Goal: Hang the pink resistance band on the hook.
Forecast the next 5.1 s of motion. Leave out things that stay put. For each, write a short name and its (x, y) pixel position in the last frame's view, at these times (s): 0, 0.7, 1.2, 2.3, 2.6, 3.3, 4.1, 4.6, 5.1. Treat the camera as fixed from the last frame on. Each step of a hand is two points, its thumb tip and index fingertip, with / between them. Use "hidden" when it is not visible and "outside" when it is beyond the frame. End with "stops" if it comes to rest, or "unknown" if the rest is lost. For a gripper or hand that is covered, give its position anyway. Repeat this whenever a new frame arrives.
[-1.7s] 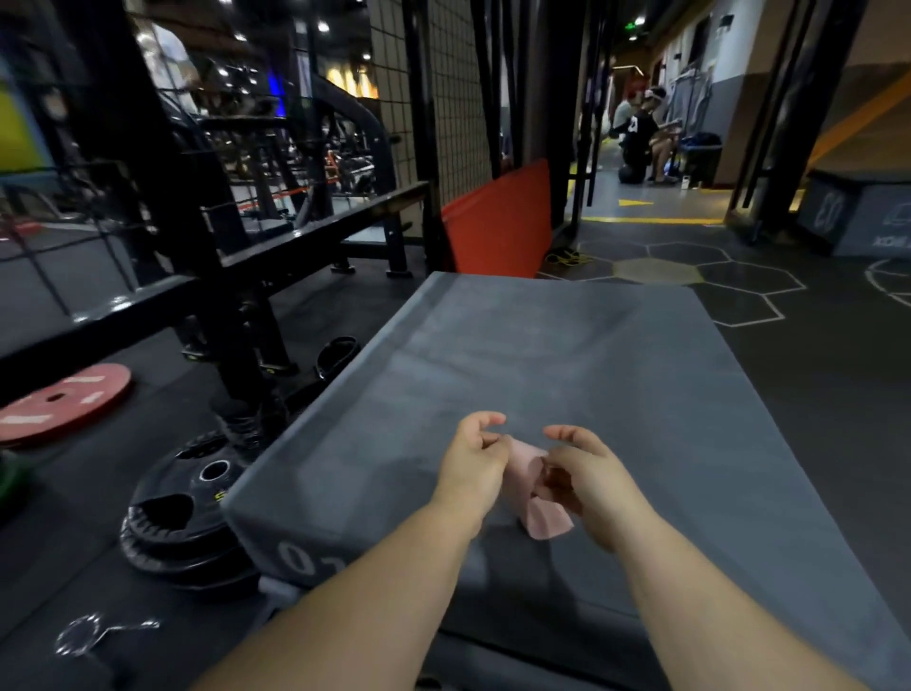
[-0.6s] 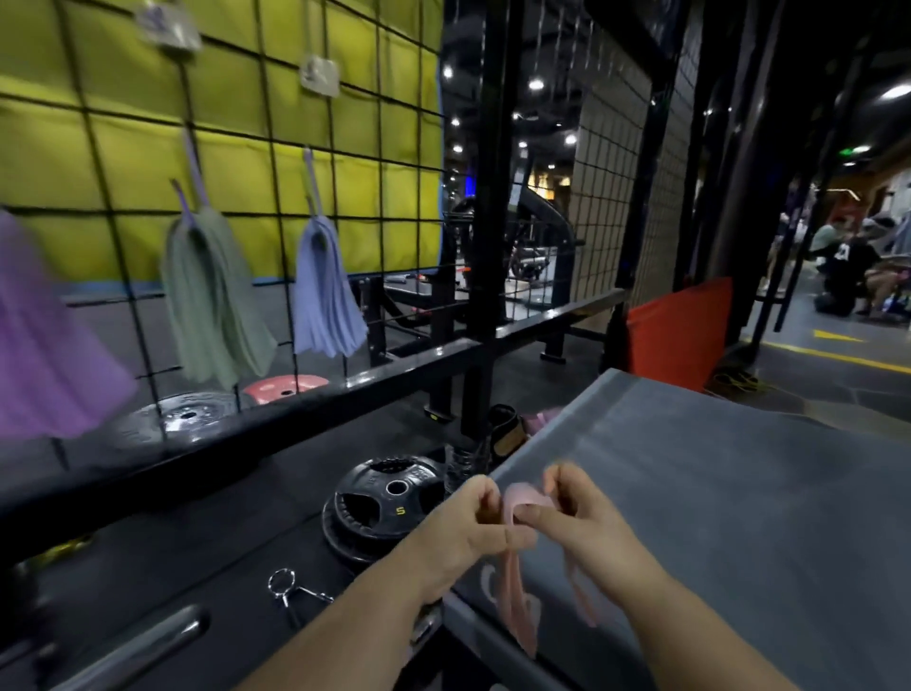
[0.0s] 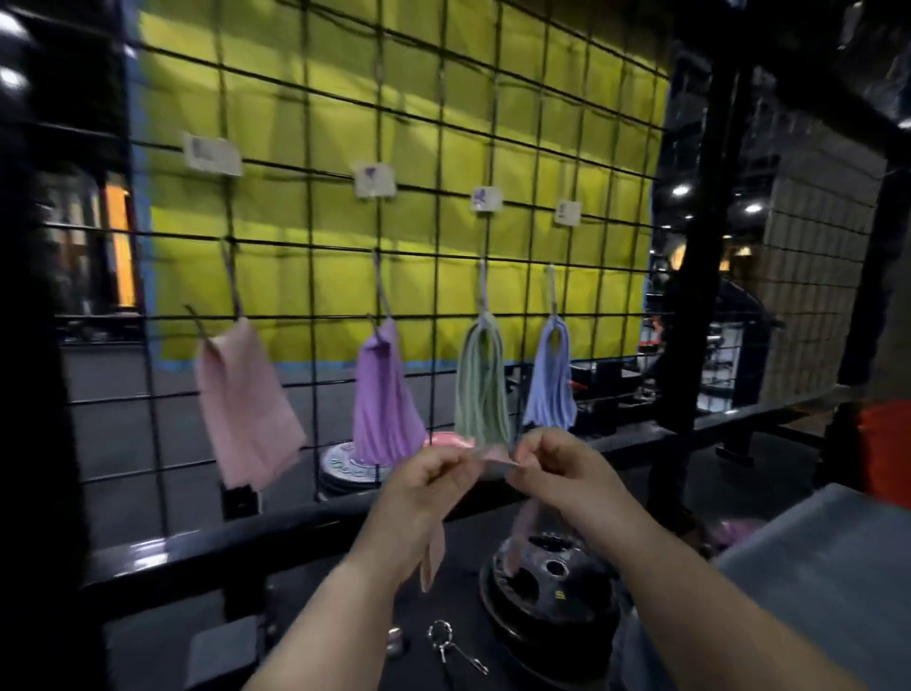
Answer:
pink resistance band: (491, 460) (187, 292) (238, 324) (247, 394) (240, 396) hidden hidden hidden hidden
bunch of pink resistance bands: (248, 406) (248, 406) (248, 406) (237, 416) (225, 413) (227, 403) (257, 393) (266, 416) (263, 400)
left hand: (480, 468)/(488, 465) (160, 302)/(167, 288) (207, 331)/(222, 336) (214, 306)/(230, 320) (198, 290)/(214, 320) (178, 278)/(193, 305) (212, 259)/(237, 274) (207, 295)/(242, 312) (200, 283)/(226, 309)
right hand: (506, 476)/(520, 471) (205, 315)/(210, 300) (244, 329)/(246, 325) (248, 327)/(210, 326) (268, 327)/(209, 332) (234, 310)/(207, 318) (254, 306)/(229, 323) (264, 333)/(234, 347) (270, 337)/(238, 360)

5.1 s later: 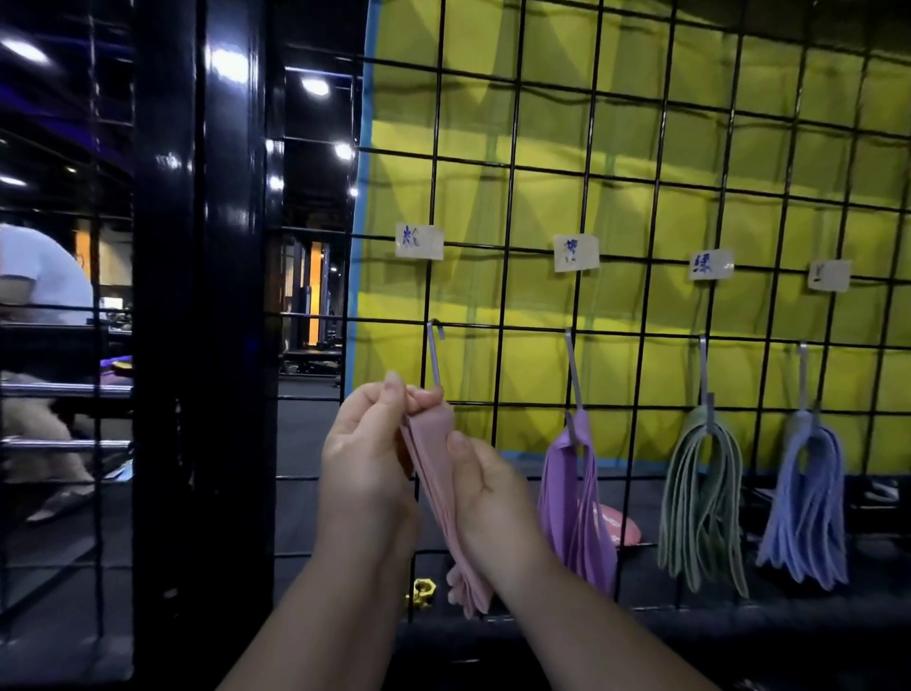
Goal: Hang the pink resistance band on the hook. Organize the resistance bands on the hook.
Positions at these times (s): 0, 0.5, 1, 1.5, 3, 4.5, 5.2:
bunch of purple resistance bands: (575, 502) (575, 502) (575, 502) (575, 502) (611, 519) (605, 516) (598, 533)
left hand: (397, 372)/(421, 405) (457, 409)/(411, 400) (453, 529)/(439, 565) (449, 550)/(433, 590) (570, 434)/(563, 391) (591, 392)/(611, 394) (571, 405)/(594, 415)
right hand: (455, 431)/(420, 452) (472, 490)/(442, 512) (465, 539)/(443, 561) (463, 543)/(449, 574) (627, 423)/(614, 434) (606, 401)/(587, 410) (583, 414)/(578, 426)

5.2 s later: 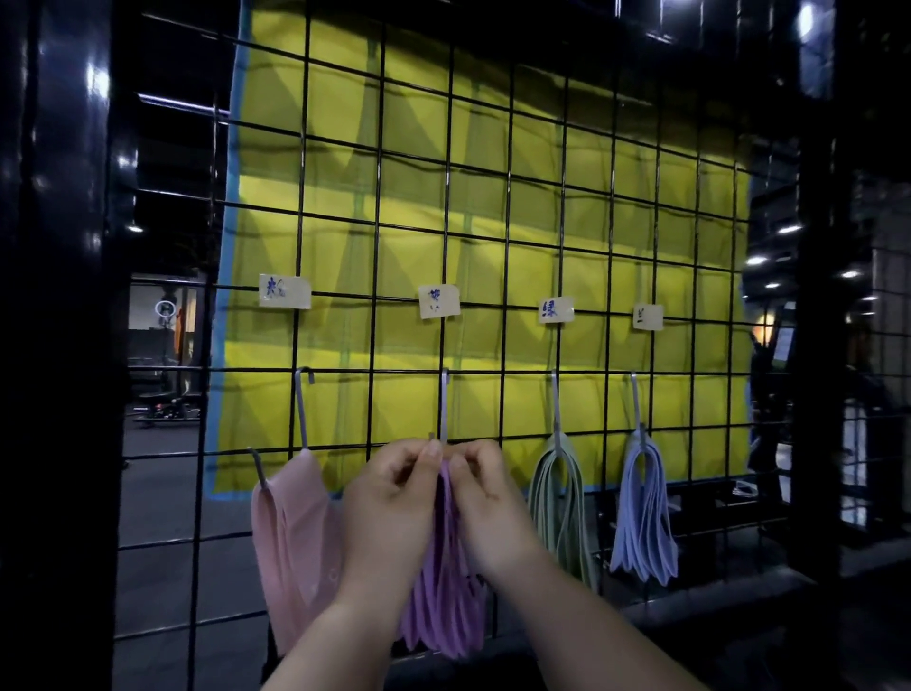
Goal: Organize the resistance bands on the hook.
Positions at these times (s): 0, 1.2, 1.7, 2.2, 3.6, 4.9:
bunch of purple resistance bands: (444, 563) (460, 555) (453, 514) (458, 529) (470, 528) (470, 528)
bunch of green resistance bands: (562, 509) (562, 509) (562, 509) (562, 509) (562, 509) (582, 512)
left hand: (432, 442)/(451, 450) (429, 424)/(448, 447) (462, 504)/(454, 521) (455, 553)/(464, 573) (533, 571)/(542, 634) (577, 408)/(583, 404)
right hand: (447, 449)/(443, 461) (460, 451)/(432, 460) (471, 515)/(453, 540) (477, 558)/(468, 594) (544, 565)/(533, 605) (590, 433)/(568, 438)

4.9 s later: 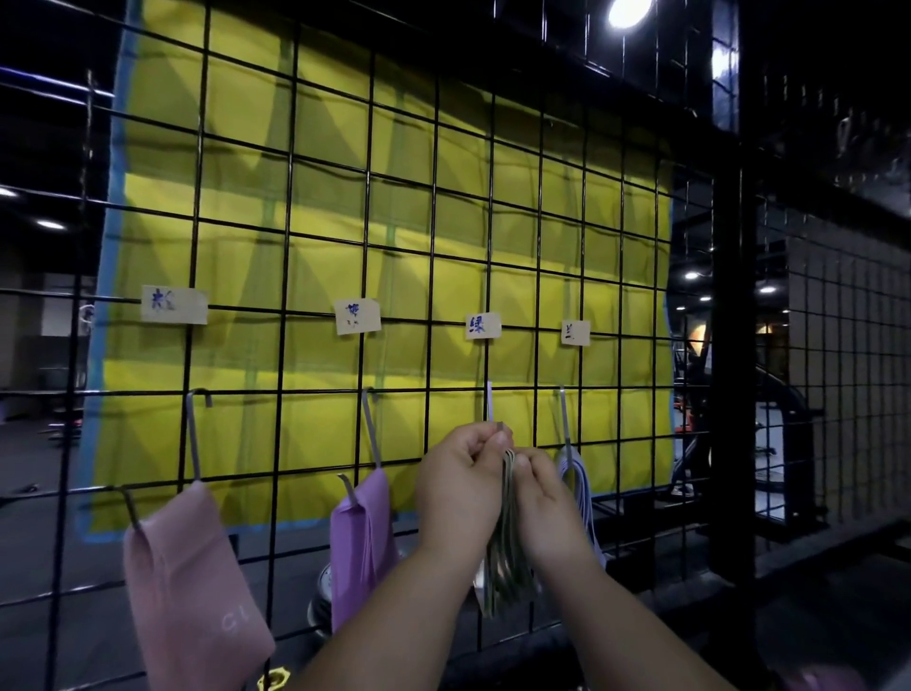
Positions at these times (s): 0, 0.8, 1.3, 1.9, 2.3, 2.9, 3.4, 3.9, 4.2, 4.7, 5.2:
bunch of green resistance bands: (507, 534) (499, 541) (521, 531) (501, 513) (495, 509) (498, 522) stops
bunch of blue resistance bands: (581, 499) (581, 499) (581, 499) (581, 499) (581, 499) (581, 499) (581, 499) (581, 499) (585, 502) (590, 506) (607, 476)
left hand: (502, 427)/(508, 422) (487, 422)/(505, 443) (485, 422)/(501, 443) (521, 474)/(482, 462) (510, 521)/(497, 531) (510, 571)/(496, 600) (505, 591)/(495, 614) (554, 562)/(555, 576) (609, 476)/(585, 432) (565, 451)/(570, 438) (587, 428)/(607, 429)
right hand: (516, 452)/(495, 457) (527, 448)/(488, 476) (524, 441)/(495, 473) (518, 489)/(482, 491) (523, 528)/(481, 541) (517, 560)/(504, 585) (516, 566)/(500, 594) (585, 560)/(571, 616) (602, 483)/(597, 497) (585, 458)/(564, 445) (599, 440)/(578, 434)

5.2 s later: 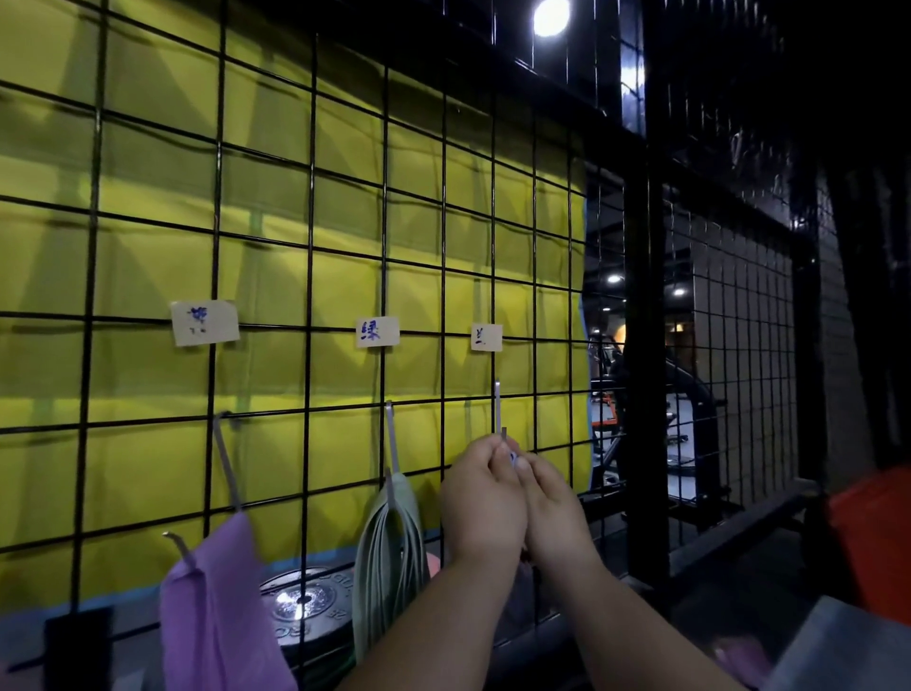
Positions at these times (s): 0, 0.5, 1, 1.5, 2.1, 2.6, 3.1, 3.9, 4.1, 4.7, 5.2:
bunch of blue resistance bands: (515, 499) (525, 537) (520, 548) (533, 524) (519, 542) (509, 510) (515, 530) (516, 539) stops
left hand: (497, 443)/(518, 443) (507, 442)/(522, 472) (505, 428)/(529, 451) (497, 429)/(518, 455) (497, 440)/(512, 449) (519, 509)/(513, 534) (535, 561)/(522, 578) (524, 587)/(520, 601) (516, 590)/(511, 598) (517, 597)/(508, 595) (514, 592)/(512, 605)
right hand: (511, 454)/(488, 450) (525, 459)/(502, 469) (530, 456)/(486, 478) (524, 448)/(500, 466) (514, 472)/(488, 490) (527, 526)/(492, 535) (534, 564)/(506, 574) (531, 581)/(520, 610) (526, 583)/(513, 611) (521, 579)/(504, 606) (523, 581)/(508, 604)

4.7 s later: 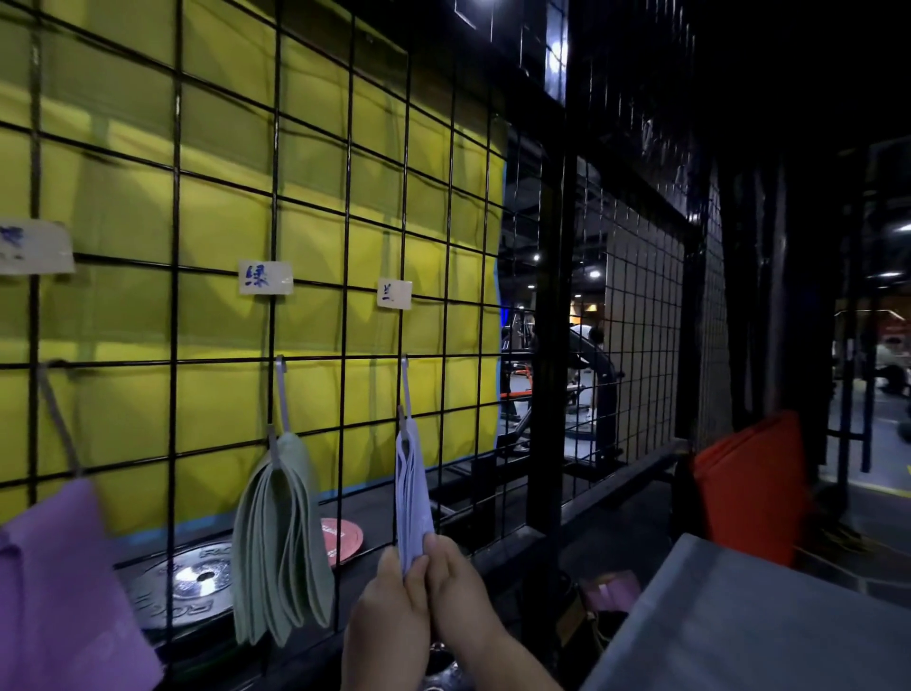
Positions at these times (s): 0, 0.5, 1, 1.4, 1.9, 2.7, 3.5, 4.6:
bunch of purple resistance bands: (68, 598) (68, 598) (68, 598) (68, 598) (68, 598) (68, 598) (68, 598) (88, 631)
bunch of green resistance bands: (282, 541) (282, 541) (282, 541) (282, 541) (282, 541) (253, 555) (168, 586) (168, 586)
left hand: (415, 551)/(408, 551) (412, 546)/(410, 559) (413, 557)/(408, 581) (404, 616)/(387, 635) (249, 540)/(224, 491) (251, 548)/(246, 589) (158, 628)/(161, 617) (9, 538)/(22, 489)
right hand: (420, 534)/(405, 561) (422, 536)/(407, 558) (432, 564)/(427, 582) (443, 563)/(464, 546) (323, 543)/(307, 495) (293, 552)/(296, 502) (350, 548)/(358, 512) (25, 530)/(24, 503)

